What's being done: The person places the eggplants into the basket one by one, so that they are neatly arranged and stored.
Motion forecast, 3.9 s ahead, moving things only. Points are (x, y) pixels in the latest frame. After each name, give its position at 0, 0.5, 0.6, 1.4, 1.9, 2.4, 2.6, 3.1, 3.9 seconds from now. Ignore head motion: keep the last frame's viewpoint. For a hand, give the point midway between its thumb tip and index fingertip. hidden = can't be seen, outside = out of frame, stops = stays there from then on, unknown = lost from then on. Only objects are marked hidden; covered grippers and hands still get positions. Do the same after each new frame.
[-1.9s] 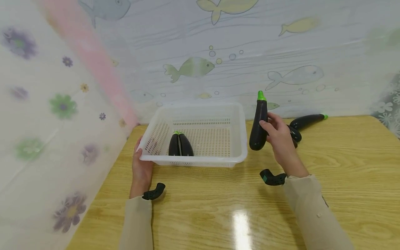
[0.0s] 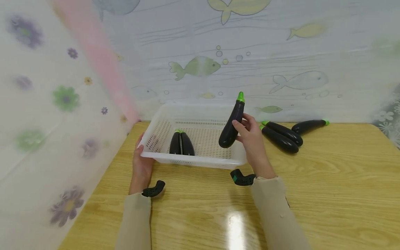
dark purple eggplant with green stem: (233, 122) (216, 125) (212, 125) (202, 130) (198, 135) (199, 138) (199, 139) (195, 143) (193, 144)
right hand: (236, 116) (219, 119) (214, 119) (202, 124) (197, 129) (197, 135) (197, 135) (194, 141) (198, 145)

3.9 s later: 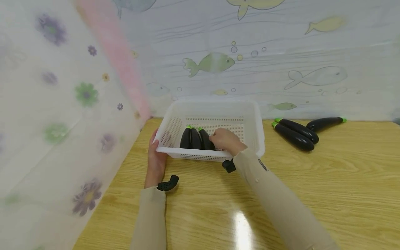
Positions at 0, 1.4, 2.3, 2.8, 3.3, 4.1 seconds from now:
right hand: (211, 142) (222, 137) (242, 129) (258, 124) (272, 122) (287, 126)

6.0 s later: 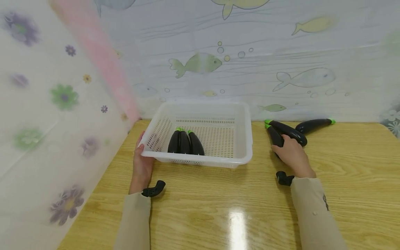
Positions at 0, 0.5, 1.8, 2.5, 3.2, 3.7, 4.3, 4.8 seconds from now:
dark purple eggplant with green stem: (277, 140) (279, 136) (281, 126) (275, 121) (264, 120) (252, 122) (235, 128) (223, 129)
right hand: (275, 140) (280, 134) (278, 120) (272, 116) (260, 116) (248, 118) (236, 122) (227, 121)

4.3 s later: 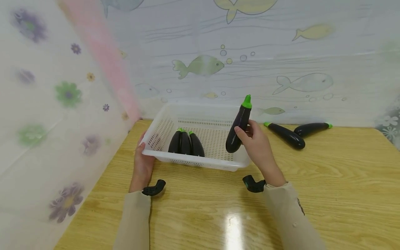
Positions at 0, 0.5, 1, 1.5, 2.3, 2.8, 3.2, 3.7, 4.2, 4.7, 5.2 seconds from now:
dark purple eggplant with green stem: (239, 126) (230, 127) (224, 128) (222, 128) (210, 136) (209, 138) (208, 140) (207, 141) stops
right hand: (238, 123) (228, 123) (223, 122) (220, 122) (207, 131) (205, 140) (204, 145) (204, 149) (205, 145) (205, 144) (206, 139)

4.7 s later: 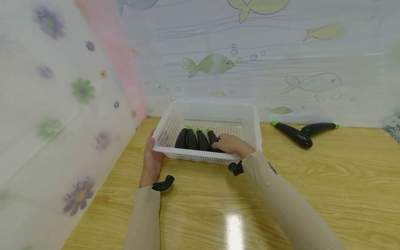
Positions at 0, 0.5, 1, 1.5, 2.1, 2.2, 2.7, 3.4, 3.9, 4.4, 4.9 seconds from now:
right hand: (213, 142) (215, 137) (213, 130) (216, 134) (226, 135) (226, 134) (231, 131) (258, 121) (276, 124) (289, 126) (295, 127)

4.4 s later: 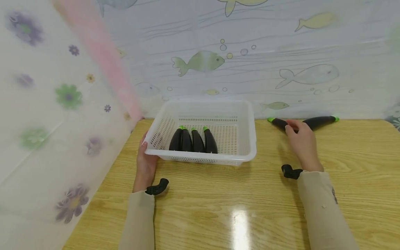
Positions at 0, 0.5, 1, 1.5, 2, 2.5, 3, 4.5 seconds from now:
dark purple eggplant with green stem: (284, 127) (287, 128) (287, 129) (286, 132) (286, 134) (283, 135) (281, 135) (284, 131)
right hand: (285, 122) (291, 123) (289, 127) (285, 133) (285, 134) (287, 134) (282, 137) (282, 130)

